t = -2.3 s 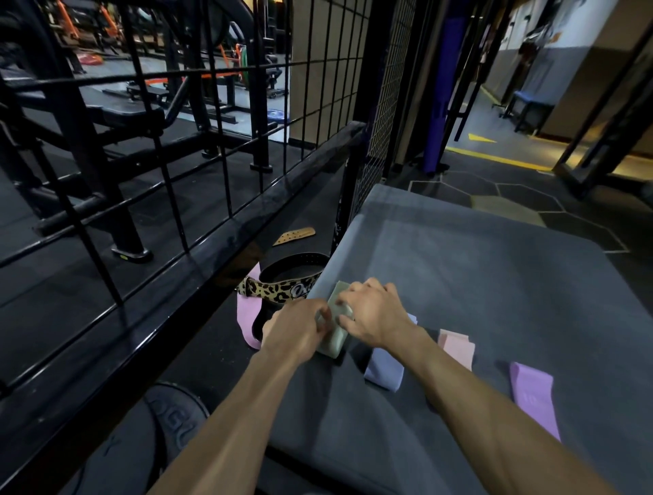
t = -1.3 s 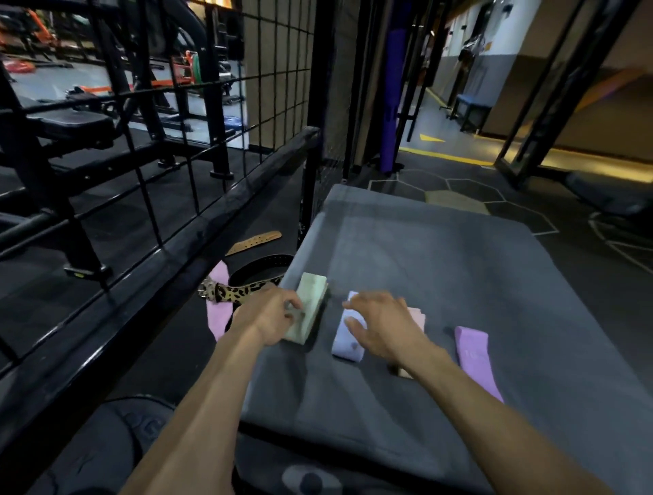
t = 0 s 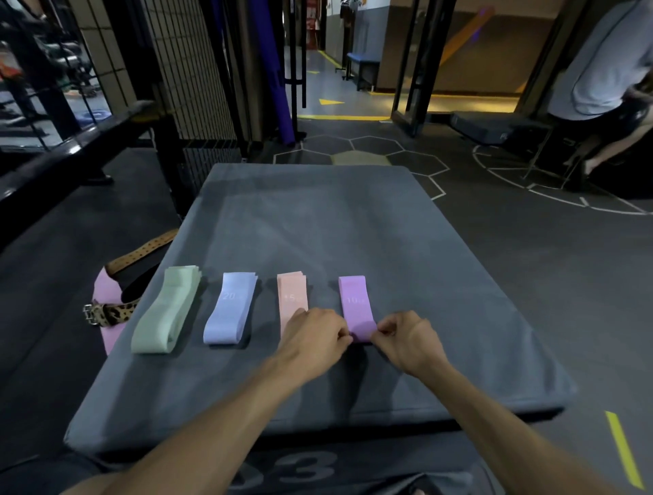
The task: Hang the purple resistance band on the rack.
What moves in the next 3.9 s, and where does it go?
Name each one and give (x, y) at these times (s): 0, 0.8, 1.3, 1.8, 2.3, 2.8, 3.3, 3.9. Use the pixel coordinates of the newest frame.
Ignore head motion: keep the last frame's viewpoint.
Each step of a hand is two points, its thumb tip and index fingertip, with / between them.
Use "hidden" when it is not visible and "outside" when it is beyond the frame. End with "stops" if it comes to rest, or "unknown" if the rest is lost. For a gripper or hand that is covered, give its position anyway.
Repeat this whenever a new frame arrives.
purple resistance band bundle: (356, 305) (349, 293) hidden hidden hidden hidden hidden hidden
left hand: (346, 329)/(339, 338) (295, 300)/(299, 306) unknown
right hand: (371, 334)/(380, 343) (360, 293)/(355, 294) unknown

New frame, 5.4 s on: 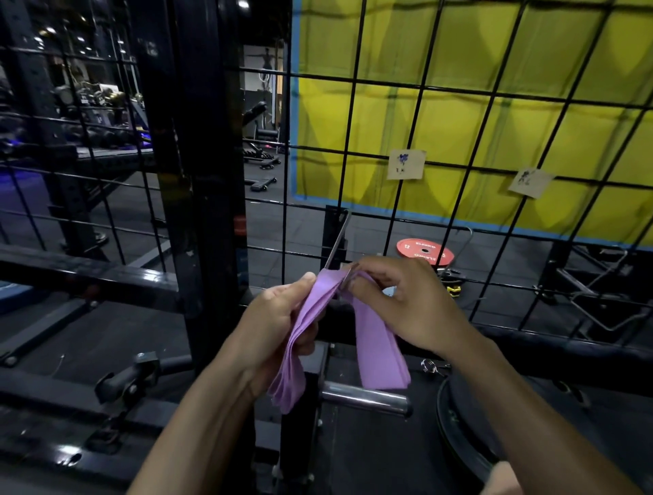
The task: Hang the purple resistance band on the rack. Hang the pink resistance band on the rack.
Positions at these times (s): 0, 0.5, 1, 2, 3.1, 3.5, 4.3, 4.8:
purple resistance band bundle: (329, 291) (341, 328) (341, 334) hidden hidden hidden (341, 320) (341, 320)
pink resistance band bundle: hidden hidden hidden hidden outside outside outside (552, 342)
left hand: (317, 274)/(312, 312) (326, 295)/(343, 310) (332, 343)/(339, 350) outside outside outside (601, 377)/(588, 407) (477, 300)/(478, 283)
right hand: (350, 276)/(341, 281) (354, 302)/(344, 307) (359, 340)/(348, 303) outside outside outside (639, 398)/(618, 403) (520, 302)/(516, 319)

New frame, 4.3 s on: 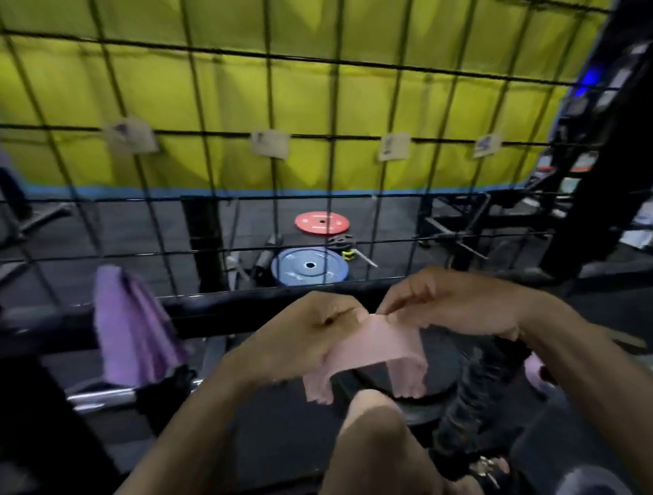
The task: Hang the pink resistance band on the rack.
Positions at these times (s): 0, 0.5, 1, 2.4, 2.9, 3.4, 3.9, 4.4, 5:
pink resistance band bundle: (371, 344) (260, 297) (246, 259) (258, 276) (238, 306) (241, 322) (245, 327) (250, 326) (244, 322)
left hand: (362, 311)/(351, 340) (239, 268)/(239, 251) (235, 249)/(250, 263) (234, 253)/(230, 286) (234, 259)/(258, 281) (219, 275)/(251, 282) (235, 307)/(251, 316) (230, 352)/(249, 352) (221, 253)/(232, 256)
right hand: (391, 320)/(380, 328) (276, 261)/(278, 279) (253, 240)/(252, 253) (247, 267)/(251, 279) (262, 288)/(248, 255) (272, 271)/(240, 261) (274, 314)/(258, 298) (272, 337)/(272, 295) (268, 284)/(255, 258)

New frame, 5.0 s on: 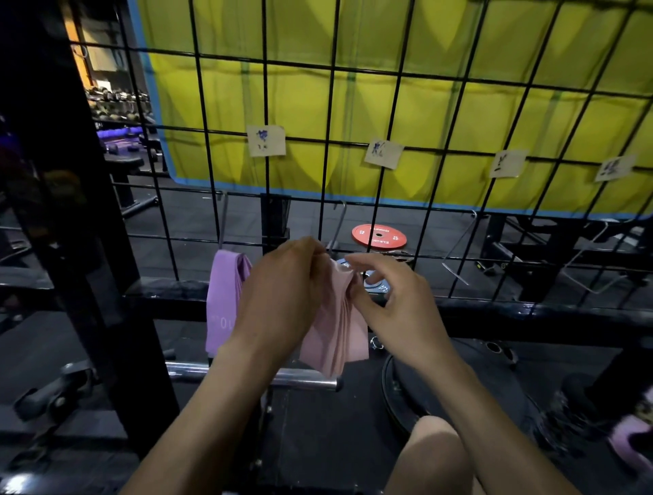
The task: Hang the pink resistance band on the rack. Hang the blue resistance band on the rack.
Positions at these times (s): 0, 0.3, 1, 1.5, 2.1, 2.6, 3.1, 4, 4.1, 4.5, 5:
pink resistance band bundle: (336, 318) (338, 316) (341, 315) (332, 311) (328, 317) (327, 308) stops
blue resistance band bundle: hidden hidden hidden hidden hidden outside outside outside outside outside (623, 458)
left hand: (319, 252)/(326, 256) (333, 244)/(329, 252) (318, 259)/(328, 260) (307, 274)/(316, 265) (310, 287)/(310, 279) (401, 313)/(389, 306) outside outside outside outside outside/(647, 431)
right hand: (355, 287)/(347, 260) (363, 274)/(349, 263) (355, 294)/(351, 290) (352, 309)/(345, 303) (349, 332)/(353, 325) (564, 401)/(572, 406) outside outside outside outside outside

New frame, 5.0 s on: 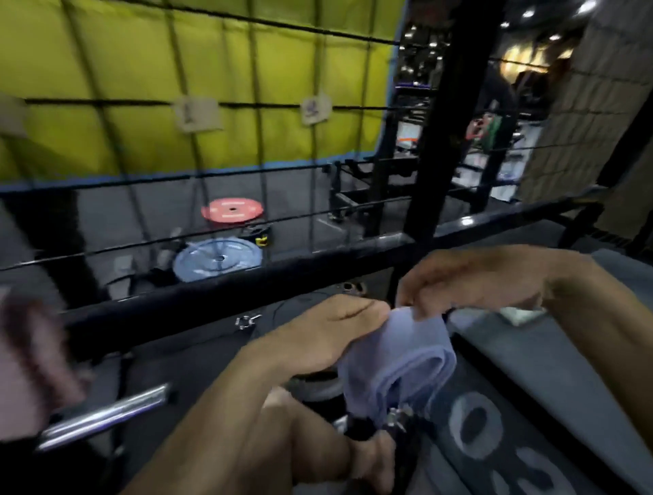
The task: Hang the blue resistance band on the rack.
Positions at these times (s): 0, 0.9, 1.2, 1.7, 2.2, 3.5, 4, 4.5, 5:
blue resistance band bundle: (396, 357) (278, 304) (276, 266) (242, 255) (237, 259) (244, 241) (243, 233) (245, 226) (247, 222)
left hand: (386, 308)/(378, 343) (211, 260)/(215, 279) (200, 225)/(201, 215) (189, 216)/(164, 260) (181, 231)/(197, 260) (206, 223)/(211, 247) (216, 222)/(216, 249) (214, 207)/(208, 249) (211, 203)/(211, 250)
right hand: (412, 317)/(406, 325) (248, 261)/(250, 275) (222, 219)/(250, 232) (217, 215)/(225, 219) (211, 226)/(202, 244) (230, 232)/(211, 225) (236, 228)/(214, 216) (236, 231)/(216, 218) (240, 215)/(219, 220)

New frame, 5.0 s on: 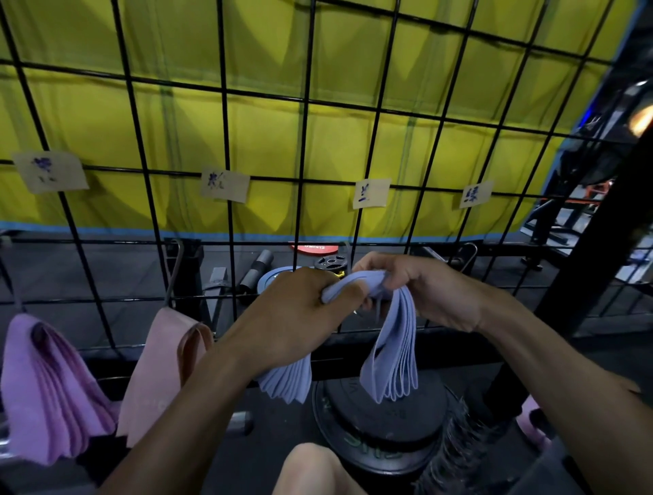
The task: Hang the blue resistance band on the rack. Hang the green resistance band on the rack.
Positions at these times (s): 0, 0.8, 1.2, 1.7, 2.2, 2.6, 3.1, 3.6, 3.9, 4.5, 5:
blue resistance band bundle: (372, 288) (341, 362) (347, 374) (340, 371) (340, 367) (341, 359) hidden hidden hidden hidden hidden
green resistance band bundle: hidden hidden outside outside outside outside outside outside outside outside (651, 450)
left hand: (365, 278)/(342, 314) (328, 300)/(339, 322) (336, 317)/(340, 332) (328, 329)/(345, 333) (326, 379)/(324, 399) (327, 458)/(303, 493) (582, 474)/outside (602, 477)/outside (600, 479)/outside (594, 476)/outside (585, 441)/(590, 472)
right hand: (384, 291)/(357, 287) (352, 336)/(342, 300) (370, 336)/(341, 318) (356, 338)/(337, 337) (361, 373)/(356, 349) (427, 410)/(427, 360) outside outside outside outside outside

